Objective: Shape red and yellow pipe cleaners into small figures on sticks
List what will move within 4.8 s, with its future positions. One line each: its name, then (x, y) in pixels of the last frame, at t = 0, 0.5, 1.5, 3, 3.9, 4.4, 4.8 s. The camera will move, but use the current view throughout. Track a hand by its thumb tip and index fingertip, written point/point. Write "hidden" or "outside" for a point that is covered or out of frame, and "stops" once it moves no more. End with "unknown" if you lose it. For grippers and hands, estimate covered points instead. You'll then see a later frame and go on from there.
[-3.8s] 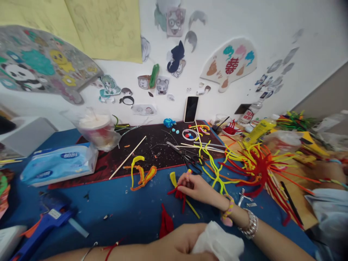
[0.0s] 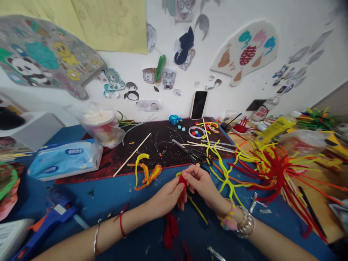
red pipe cleaner: (183, 186) (185, 188) (183, 179) (183, 173) (182, 176) (183, 176) (183, 181)
left hand: (186, 182)/(189, 191) (185, 184)/(188, 193) (183, 181)/(180, 190) (185, 175)/(180, 186) (181, 173)/(182, 188) (181, 174)/(181, 186) (182, 178)/(186, 181)
right hand: (183, 174)/(184, 177) (184, 177)/(186, 181) (187, 180)/(187, 182) (191, 182)/(190, 181) (190, 180)/(191, 180) (190, 184)/(189, 184) (189, 182)/(186, 175)

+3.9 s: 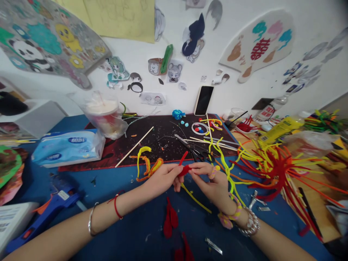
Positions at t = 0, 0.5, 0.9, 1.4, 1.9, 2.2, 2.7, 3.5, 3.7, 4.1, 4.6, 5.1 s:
red pipe cleaner: (184, 169) (186, 169) (185, 174) (186, 173) (182, 184) (184, 179) (187, 175) (180, 171) (180, 171) (182, 174) (184, 178) (184, 178)
left hand: (184, 166)/(184, 181) (184, 167)/(183, 179) (185, 172)/(188, 175) (185, 167)/(184, 169) (188, 174)/(184, 177) (186, 170)/(185, 173) (184, 172)/(183, 179) (181, 164)/(177, 174) (182, 165)/(177, 175) (183, 166)/(176, 176) (186, 170)/(177, 180) (184, 178)/(180, 186)
right hand: (192, 174)/(193, 174) (192, 178)/(191, 178) (191, 175)/(189, 168) (190, 170)/(188, 172) (184, 183)/(183, 189) (183, 181)/(178, 191) (187, 177)/(192, 192) (186, 181)/(186, 176) (187, 180)/(187, 177) (191, 177)/(188, 177) (193, 190)/(186, 187) (190, 191)/(184, 189)

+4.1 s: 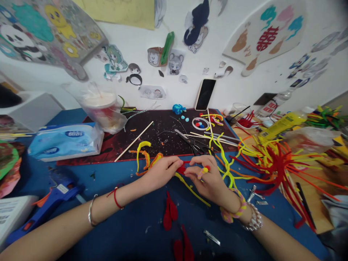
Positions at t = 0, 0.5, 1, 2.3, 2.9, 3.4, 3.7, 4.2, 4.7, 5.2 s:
red pipe cleaner: (182, 169) (184, 172) (184, 173) (179, 179) (186, 192) (190, 178) (190, 170) (188, 167) stops
left hand: (183, 161)/(176, 171) (186, 165)/(177, 175) (184, 172)/(180, 181) (180, 180)/(175, 188) (188, 195)/(177, 200) (189, 178)/(182, 186) (189, 168)/(186, 180) (185, 167)/(182, 174) (188, 167)/(184, 180) (186, 171)/(186, 176)
right hand: (191, 172)/(188, 172) (193, 185)/(186, 182) (190, 186)/(184, 184) (189, 188)/(182, 186) (187, 187)/(187, 188) (191, 179)/(189, 178) (193, 172)/(189, 171) (189, 168)/(187, 172) (189, 171)/(188, 172) (189, 170)/(190, 176)

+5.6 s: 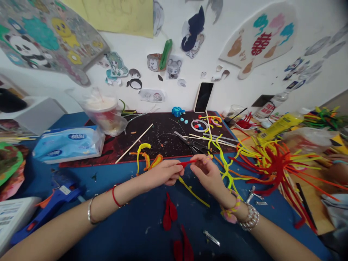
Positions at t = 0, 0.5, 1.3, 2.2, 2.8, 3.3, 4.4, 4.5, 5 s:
red pipe cleaner: (185, 165) (181, 175) (183, 175) (181, 175) (181, 175) (181, 175) (180, 176) (181, 172) (183, 164)
left hand: (185, 166)/(183, 176) (181, 174)/(172, 179) (187, 172)/(183, 178) (186, 170)/(182, 181) (186, 174)/(178, 182) (185, 178)/(177, 183) (177, 173)/(173, 180) (178, 170)/(174, 175) (179, 156)/(175, 169)
right hand: (193, 166)/(193, 162) (192, 184)/(185, 181) (189, 175)/(186, 178) (190, 175)/(187, 174) (187, 174)/(183, 172) (185, 174)/(184, 177) (184, 179)/(191, 186) (185, 175)/(194, 184) (189, 168)/(193, 179)

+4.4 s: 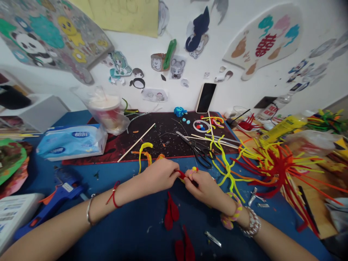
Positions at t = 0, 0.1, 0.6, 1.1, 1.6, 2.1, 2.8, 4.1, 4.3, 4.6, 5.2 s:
red pipe cleaner: (182, 175) (183, 172) (186, 164) (188, 167) (186, 173) (188, 163) (188, 167) (189, 173) (188, 178) (190, 177) (193, 175)
left hand: (180, 173)/(175, 179) (180, 170)/(176, 175) (182, 156)/(178, 168) (184, 171)/(183, 172) (182, 166)/(176, 173) (193, 170)/(188, 170) (190, 173)/(186, 181) (191, 172)/(188, 182) (193, 172)/(189, 182) (194, 173)/(194, 183) (194, 179)/(193, 185)
right hand: (186, 179)/(193, 186) (188, 175)/(196, 184) (191, 168)/(195, 179) (190, 171)/(193, 183) (190, 179)/(200, 188) (192, 170)/(194, 180) (190, 168)/(188, 170) (192, 174)/(191, 175) (195, 174)/(189, 171) (195, 171)/(189, 165) (196, 173)/(194, 176)

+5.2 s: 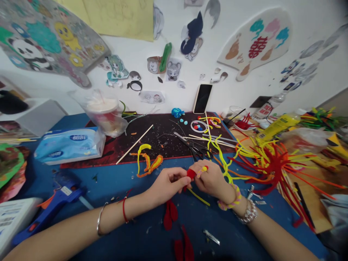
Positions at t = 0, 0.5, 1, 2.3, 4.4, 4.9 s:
red pipe cleaner: (191, 175) (192, 174) (188, 175) (180, 192) (174, 193) hidden
left hand: (192, 179)/(190, 185) (191, 180)/(191, 183) (189, 178)/(185, 185) (179, 192)/(170, 189) unknown
right hand: (194, 172)/(192, 175) (198, 164)/(192, 173) (189, 173)/(197, 178) (183, 178)/(192, 183) (215, 256)/(236, 255) unknown

